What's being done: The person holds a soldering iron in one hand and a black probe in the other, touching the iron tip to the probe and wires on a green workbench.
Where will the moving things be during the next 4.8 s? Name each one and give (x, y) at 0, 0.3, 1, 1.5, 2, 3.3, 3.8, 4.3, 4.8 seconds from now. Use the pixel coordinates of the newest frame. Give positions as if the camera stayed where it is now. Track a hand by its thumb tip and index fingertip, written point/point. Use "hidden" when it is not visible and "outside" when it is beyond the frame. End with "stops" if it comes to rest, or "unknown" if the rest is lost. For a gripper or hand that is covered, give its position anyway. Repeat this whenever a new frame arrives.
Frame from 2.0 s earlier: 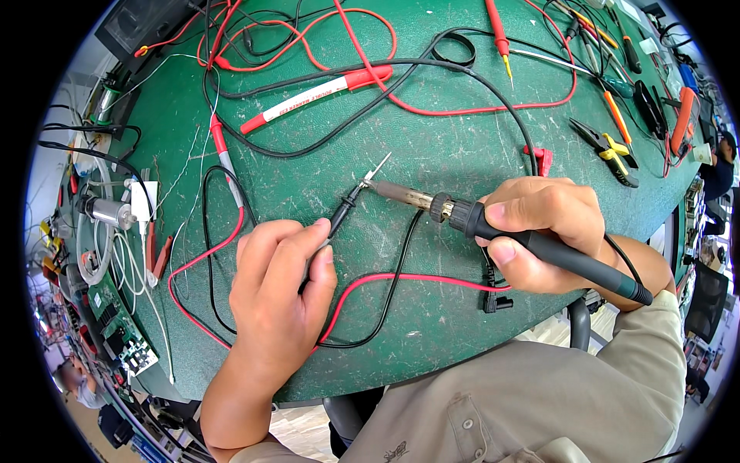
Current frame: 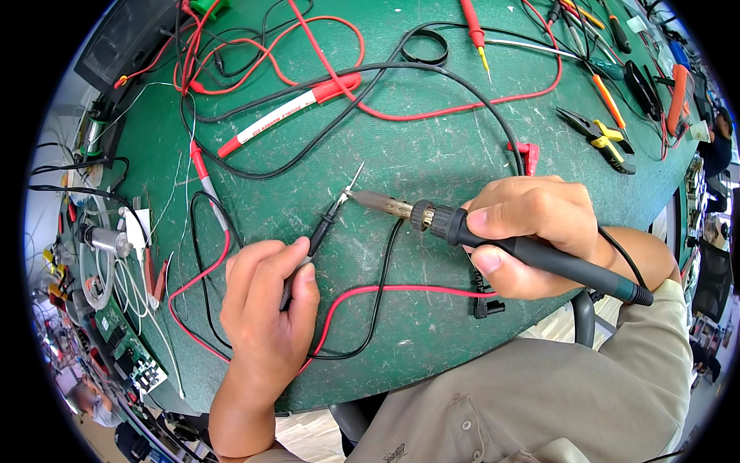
black soldering iron: (499, 238) (500, 238) (504, 236) (502, 237) (501, 237) (537, 207) stops
black and grey test probe: hidden (318, 234) (320, 233) (319, 234) (319, 234) (252, 236) (244, 240) stops
right hand: (479, 253)/(481, 221) (481, 251)/(482, 224) (482, 251)/(486, 225) (478, 252)/(483, 227) (480, 253)/(482, 222) (516, 219)/(529, 185) (518, 216)/(525, 184) stops

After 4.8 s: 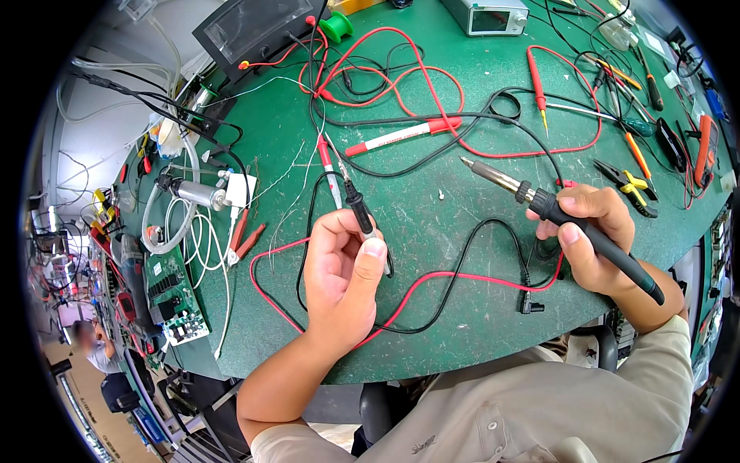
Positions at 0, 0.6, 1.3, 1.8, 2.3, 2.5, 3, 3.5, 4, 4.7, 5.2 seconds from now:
black soldering iron: (570, 220) (570, 219) (571, 220) (571, 220) (572, 220) (572, 221) (573, 223) (575, 214) (582, 195) (593, 204) (589, 201)
black and grey test probe: (362, 216) (361, 217) (361, 217) (361, 216) (359, 214) (358, 213) (374, 214) (299, 201) (360, 228) (392, 211) (379, 196)
left hand: (376, 245)/(367, 225) (377, 244)/(367, 227) (378, 245)/(367, 227) (378, 245)/(367, 228) (372, 244)/(369, 223) (368, 242)/(370, 219) (367, 241)/(382, 215) (293, 223)/(286, 195) (355, 232)/(348, 218) (382, 209)/(372, 200) (370, 192)/(355, 183)

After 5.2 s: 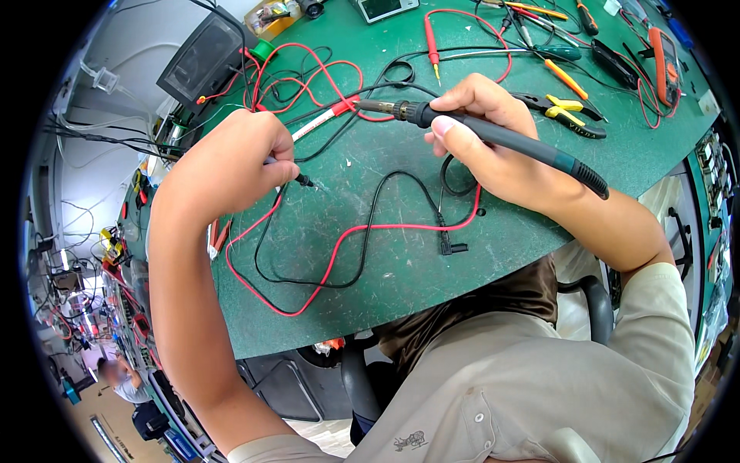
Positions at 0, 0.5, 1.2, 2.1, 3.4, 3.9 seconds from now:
black soldering iron: (479, 127) (480, 127) (481, 128) (487, 109) (454, 166) (444, 170)
black and grey test probe: (291, 175) (292, 174) (292, 174) (210, 148) (334, 191) (337, 191)
left hand: (283, 173)/(271, 169) (288, 174)/(274, 169) (288, 173)/(275, 168) (199, 160)/(211, 155) (329, 207)/(321, 197) (332, 209)/(324, 198)
right hand: (435, 126)/(435, 115) (435, 125)/(435, 114) (436, 125)/(436, 114) (446, 103)/(447, 92) (450, 174)/(441, 152) (434, 186)/(437, 166)

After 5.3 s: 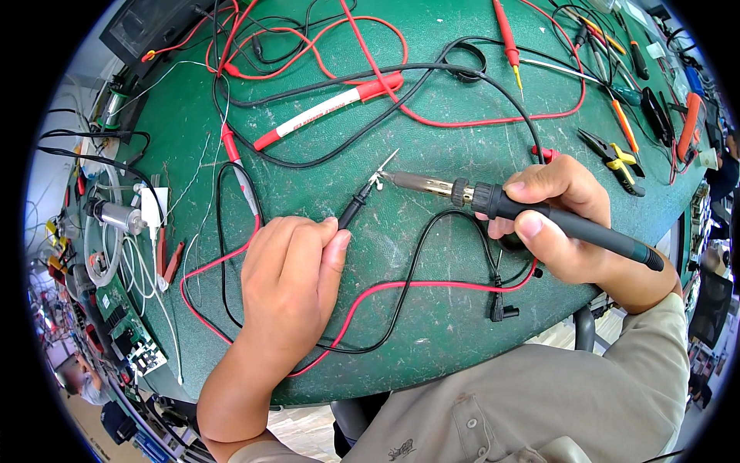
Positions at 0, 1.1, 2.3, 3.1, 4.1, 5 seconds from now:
black soldering iron: (527, 213) (516, 222) (514, 226) (506, 245) (538, 217) (549, 200)
right hand: (510, 222)/(510, 195) (500, 244)/(506, 217) (499, 247)/(501, 222) (491, 259)/(486, 242) (521, 239)/(535, 208) (536, 224)/(550, 189)

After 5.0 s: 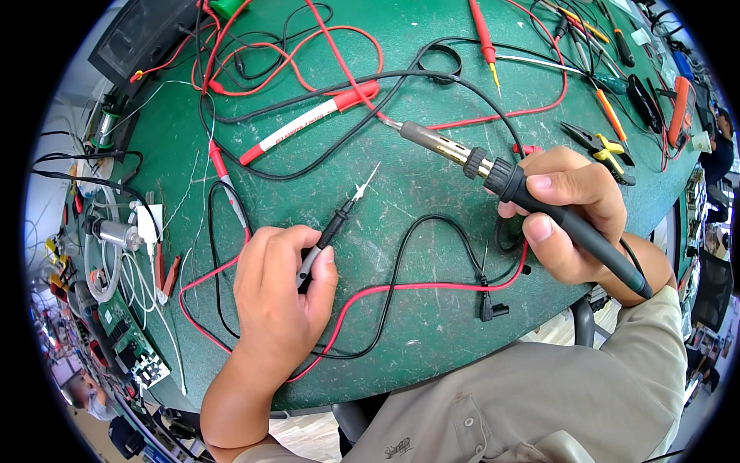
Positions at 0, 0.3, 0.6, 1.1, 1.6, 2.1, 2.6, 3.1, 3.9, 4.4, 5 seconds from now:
black soldering iron: (530, 197) (529, 196) (530, 196) (530, 194) (530, 194) (530, 193) (541, 170) (556, 161) (557, 179) (536, 207) (537, 208)
black and grey test probe: (330, 230) (328, 230) (328, 230) (326, 232) (326, 232) (325, 230) (307, 218) (337, 239) (320, 236) stops
thin silver solder wire: (186, 190) (186, 190) (186, 190) (186, 190) (186, 190) (186, 190) (186, 190) (186, 190) (193, 222) (277, 198) (305, 217)
left hand: (320, 256)/(311, 238) (317, 255)/(311, 239) (318, 251)/(311, 239) (318, 252)/(311, 240) (317, 254)/(311, 241) (316, 251)/(309, 238) (305, 242)/(288, 225) (331, 266)/(324, 242) (182, 282)/(189, 281) (260, 242)/(257, 257) (301, 251)/(292, 268)
right hand: (518, 222)/(529, 185) (531, 225)/(531, 181) (518, 221)/(527, 183) (515, 221)/(529, 183) (529, 224)/(532, 178) (529, 220)/(530, 177) (544, 192)/(541, 152) (538, 169)/(535, 130) (526, 179)/(515, 148) (492, 220)/(494, 191) (497, 218)/(504, 191)

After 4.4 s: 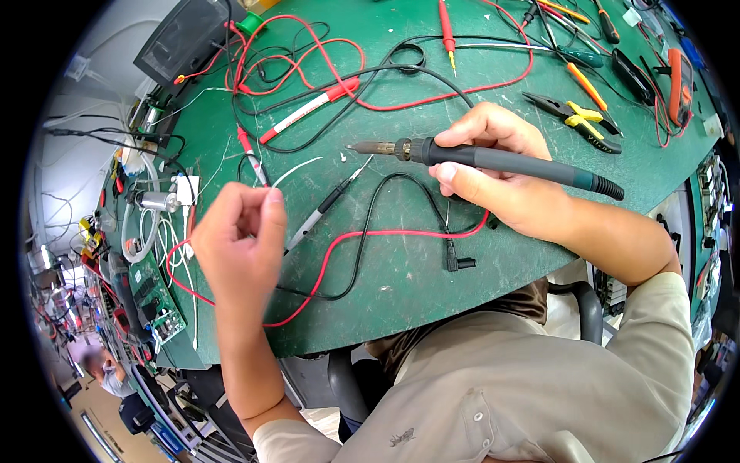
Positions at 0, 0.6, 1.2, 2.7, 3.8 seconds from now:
black soldering iron: (486, 159) (480, 156) (461, 156) (455, 162) (454, 164)
thin silver solder wire: (289, 172) (313, 190) stops
left hand: (267, 194)/(265, 206) (301, 207)/(293, 220) (295, 197)/(288, 215) (296, 194)/(290, 212) (305, 193)/(297, 207)
right hand: (445, 172)/(444, 147) (442, 165)/(449, 144) (420, 167)/(424, 148) (416, 176)/(421, 156) (410, 181)/(418, 162)

